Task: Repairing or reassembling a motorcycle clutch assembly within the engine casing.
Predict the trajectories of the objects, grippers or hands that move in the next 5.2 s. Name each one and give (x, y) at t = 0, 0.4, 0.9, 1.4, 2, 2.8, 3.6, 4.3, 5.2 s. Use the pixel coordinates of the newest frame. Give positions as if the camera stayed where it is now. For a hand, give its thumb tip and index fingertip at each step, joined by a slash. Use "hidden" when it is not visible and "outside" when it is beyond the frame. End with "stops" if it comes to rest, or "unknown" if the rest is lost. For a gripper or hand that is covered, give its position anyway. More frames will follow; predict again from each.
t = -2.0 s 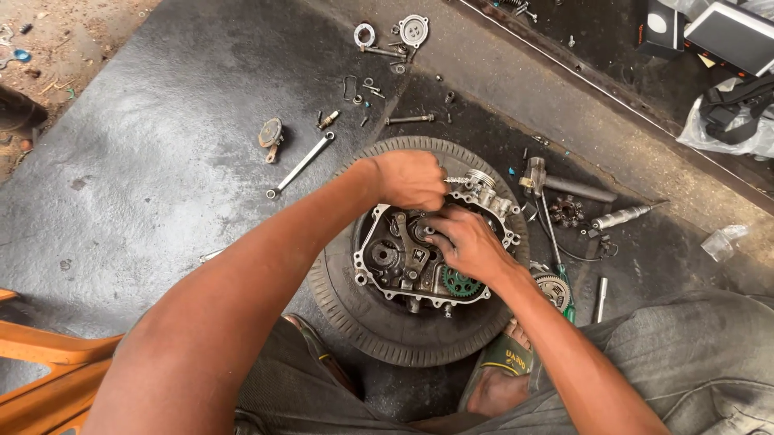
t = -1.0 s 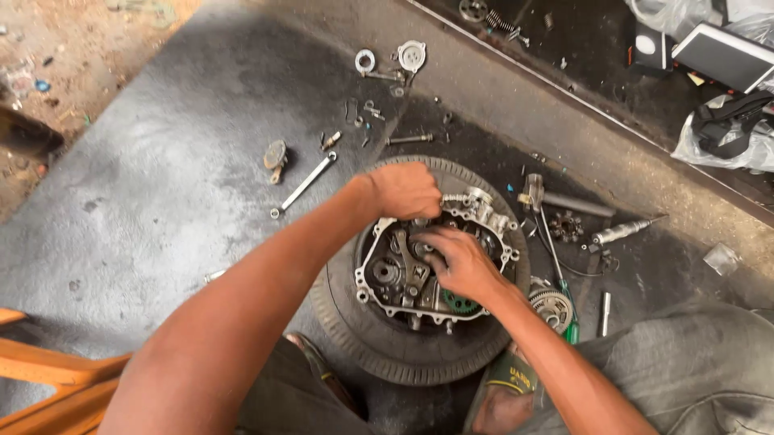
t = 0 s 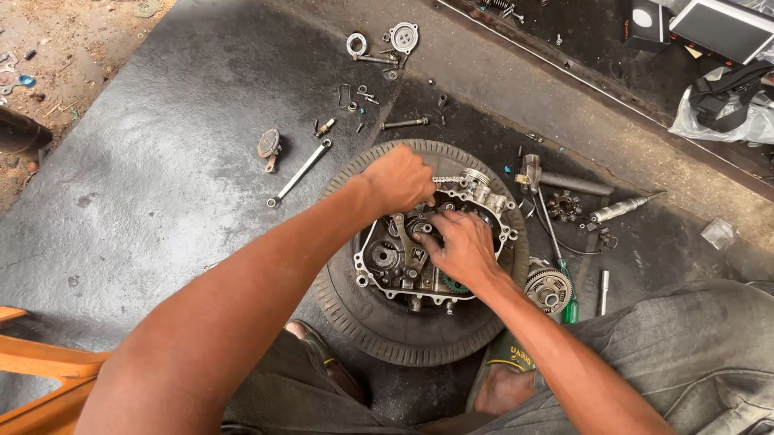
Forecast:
open metal engine casing with green gear: (435, 244) (435, 244) (435, 244) (435, 244) (435, 244) (435, 244) (435, 250) (437, 240) (454, 229)
left hand: (426, 208)/(407, 195) (430, 193)/(406, 178) (429, 199)/(416, 181) (431, 196)/(410, 180) (428, 198)/(416, 183) (425, 205)/(403, 195) (397, 196)/(396, 184) (423, 232)/(404, 233) (432, 219)/(405, 235)
right hand: (420, 237)/(429, 223) (430, 232)/(429, 219) (418, 243)/(421, 217) (430, 232)/(436, 223) (423, 239)/(422, 219) (421, 235)/(430, 222) (419, 197)/(432, 181) (408, 176)/(431, 186) (410, 176)/(429, 196)

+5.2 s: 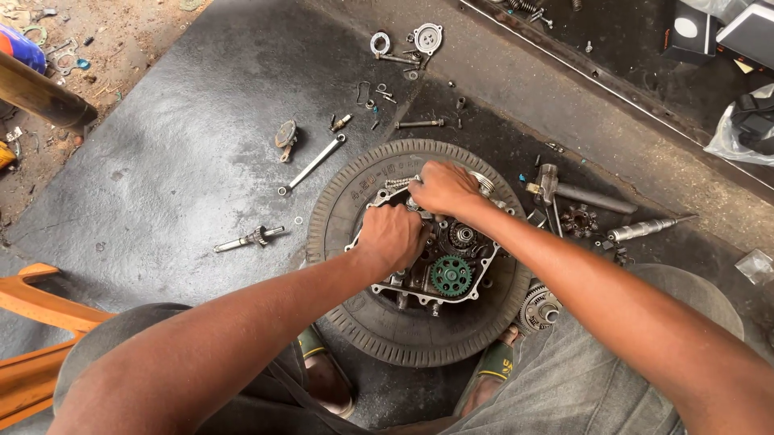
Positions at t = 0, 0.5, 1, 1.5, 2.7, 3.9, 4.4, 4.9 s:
left hand: (430, 228)/(401, 241) (407, 238)/(396, 234) (401, 237)/(393, 232) (408, 245)/(404, 231) (417, 237)/(403, 241) (409, 243)/(396, 238) (406, 244)/(401, 238) (401, 245)/(403, 236)
right hand: (413, 183)/(431, 205) (408, 197)/(423, 194) (412, 198)/(428, 199) (418, 182)/(431, 188) (403, 195)/(421, 189) (410, 201)/(425, 193) (429, 198)/(431, 194) (419, 205)/(429, 185)

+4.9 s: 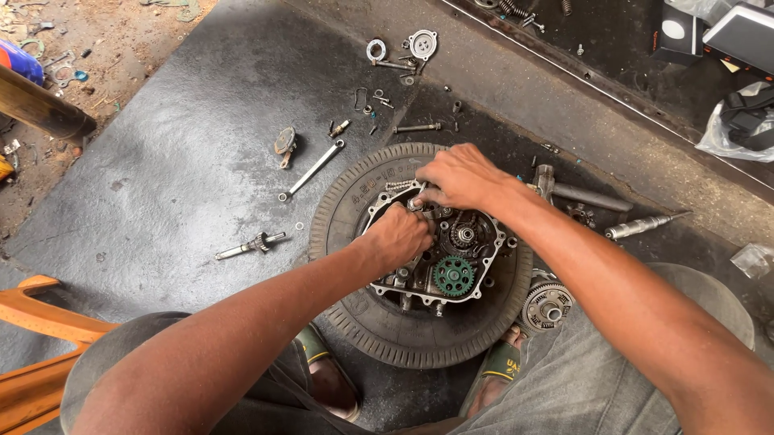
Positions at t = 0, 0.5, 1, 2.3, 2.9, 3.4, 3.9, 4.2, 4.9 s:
left hand: (404, 245)/(405, 236) (408, 242)/(409, 233) (423, 243)/(400, 241) (406, 241)/(408, 240) (409, 242)/(407, 243) (417, 237)/(411, 230) (409, 248)/(402, 241) stops
right hand: (421, 205)/(430, 185) (420, 203)/(425, 192) (428, 198)/(427, 193) (416, 205)/(405, 180) (410, 196)/(440, 193) (419, 200)/(421, 193) (415, 198)/(416, 180) (411, 206)/(420, 184) (412, 199)/(428, 186)

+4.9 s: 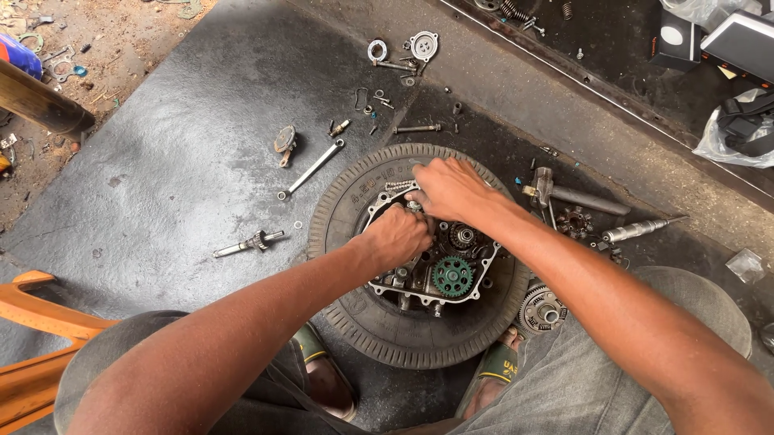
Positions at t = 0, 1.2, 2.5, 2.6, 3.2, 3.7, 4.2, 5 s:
left hand: (410, 241)/(402, 237) (417, 235)/(421, 221) (411, 237)/(410, 227) (408, 239)/(400, 236) (411, 236)/(426, 226) (416, 234)/(401, 235) (411, 238)/(400, 233) (419, 234)/(406, 232)
right hand: (413, 197)/(428, 183) (412, 182)/(440, 203) (433, 199)/(441, 203) (426, 191)/(438, 202) (413, 201)/(434, 200) (412, 196)/(432, 200) (419, 188)/(439, 201) (419, 193)/(420, 178)

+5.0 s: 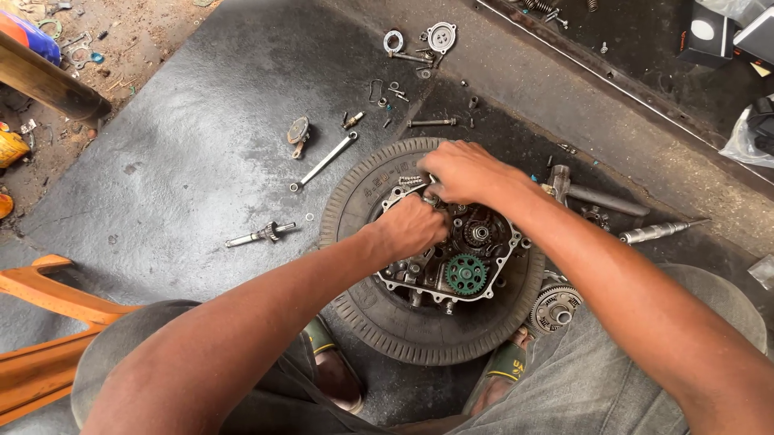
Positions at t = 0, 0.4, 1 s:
left hand: (430, 232)/(417, 230) (424, 229)/(420, 221) (423, 230)/(437, 212)
right hand: (432, 191)/(433, 175) (436, 204)/(449, 183) (432, 190)/(435, 185)

